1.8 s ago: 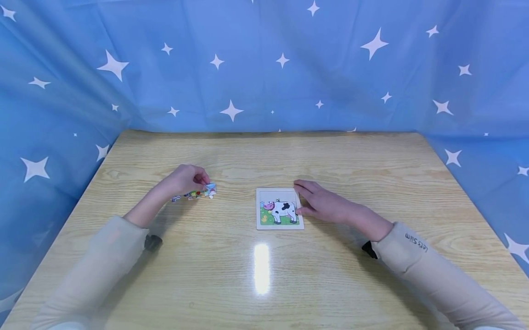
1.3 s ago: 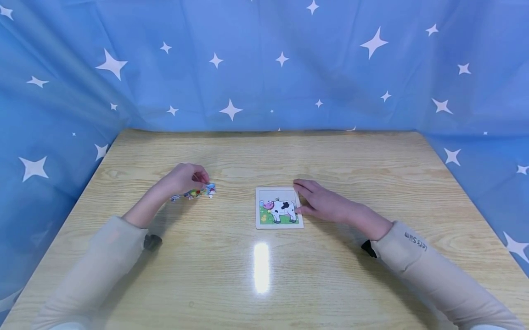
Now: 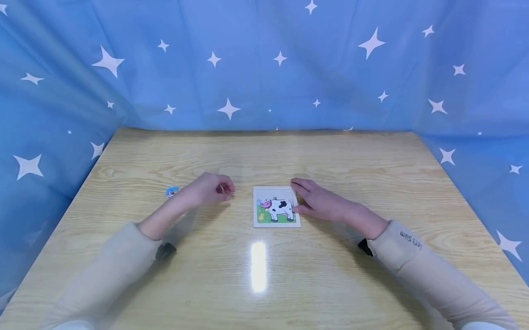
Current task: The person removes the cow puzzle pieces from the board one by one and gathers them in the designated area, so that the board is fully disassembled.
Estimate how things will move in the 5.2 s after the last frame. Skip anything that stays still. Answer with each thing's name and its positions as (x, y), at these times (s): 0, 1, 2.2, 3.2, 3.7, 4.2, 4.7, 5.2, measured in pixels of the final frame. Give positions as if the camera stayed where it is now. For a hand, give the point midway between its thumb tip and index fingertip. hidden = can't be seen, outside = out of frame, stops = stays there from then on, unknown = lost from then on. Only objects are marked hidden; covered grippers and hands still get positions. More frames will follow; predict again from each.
left hand: (236, 197) (257, 205) (269, 208) (270, 207) (272, 208) (273, 210) (273, 207) (273, 205)

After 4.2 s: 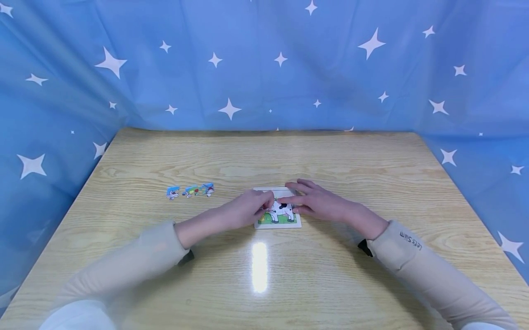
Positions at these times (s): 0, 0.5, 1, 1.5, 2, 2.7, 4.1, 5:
pink cow face puzzle piece: (266, 205) (267, 206) (267, 205) (261, 205) (247, 207) (222, 205) (180, 206) (172, 206)
left hand: (273, 210) (273, 207) (273, 205) (266, 203) (252, 203) (227, 202) (186, 202) (174, 202)

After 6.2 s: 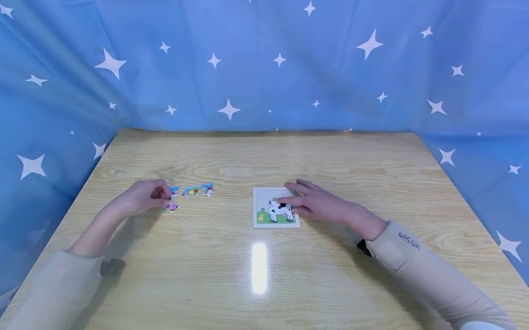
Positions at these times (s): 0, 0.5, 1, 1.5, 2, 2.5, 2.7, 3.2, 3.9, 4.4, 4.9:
left hand: (173, 202) (182, 200) (199, 201) (213, 202) (227, 205) (239, 206) (243, 206) (254, 206) (270, 206) (278, 205) (281, 207)

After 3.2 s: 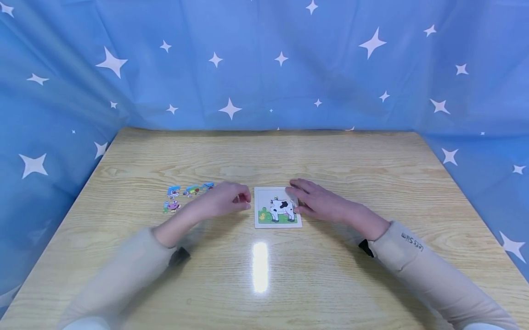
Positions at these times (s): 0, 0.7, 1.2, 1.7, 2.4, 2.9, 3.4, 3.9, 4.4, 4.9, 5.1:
white spotted cow body puzzle piece: (277, 204) (277, 204) (277, 204) (277, 204) (277, 204) (277, 205) (277, 204) (277, 205) (271, 207) (259, 210) (254, 209)
left hand: (255, 206) (272, 206) (279, 205) (283, 207) (282, 207) (280, 208) (280, 208) (280, 204) (275, 201) (263, 201) (258, 201)

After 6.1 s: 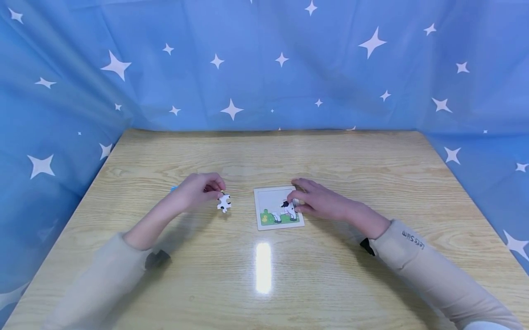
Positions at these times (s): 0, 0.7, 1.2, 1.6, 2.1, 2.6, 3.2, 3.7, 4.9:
white spotted cow body puzzle piece: (224, 203) (207, 202) (197, 204) (193, 204) (187, 203) stops
left hand: (229, 194) (212, 193) (203, 194) (198, 195) (194, 194) (192, 195) (192, 198) (192, 199) (205, 193)

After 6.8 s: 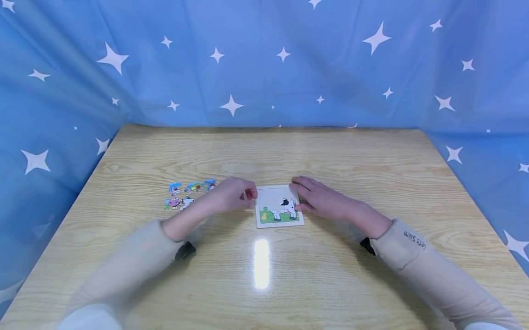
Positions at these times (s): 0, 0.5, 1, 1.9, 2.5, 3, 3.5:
left hand: (259, 204) (269, 207) (278, 207) (288, 208) stops

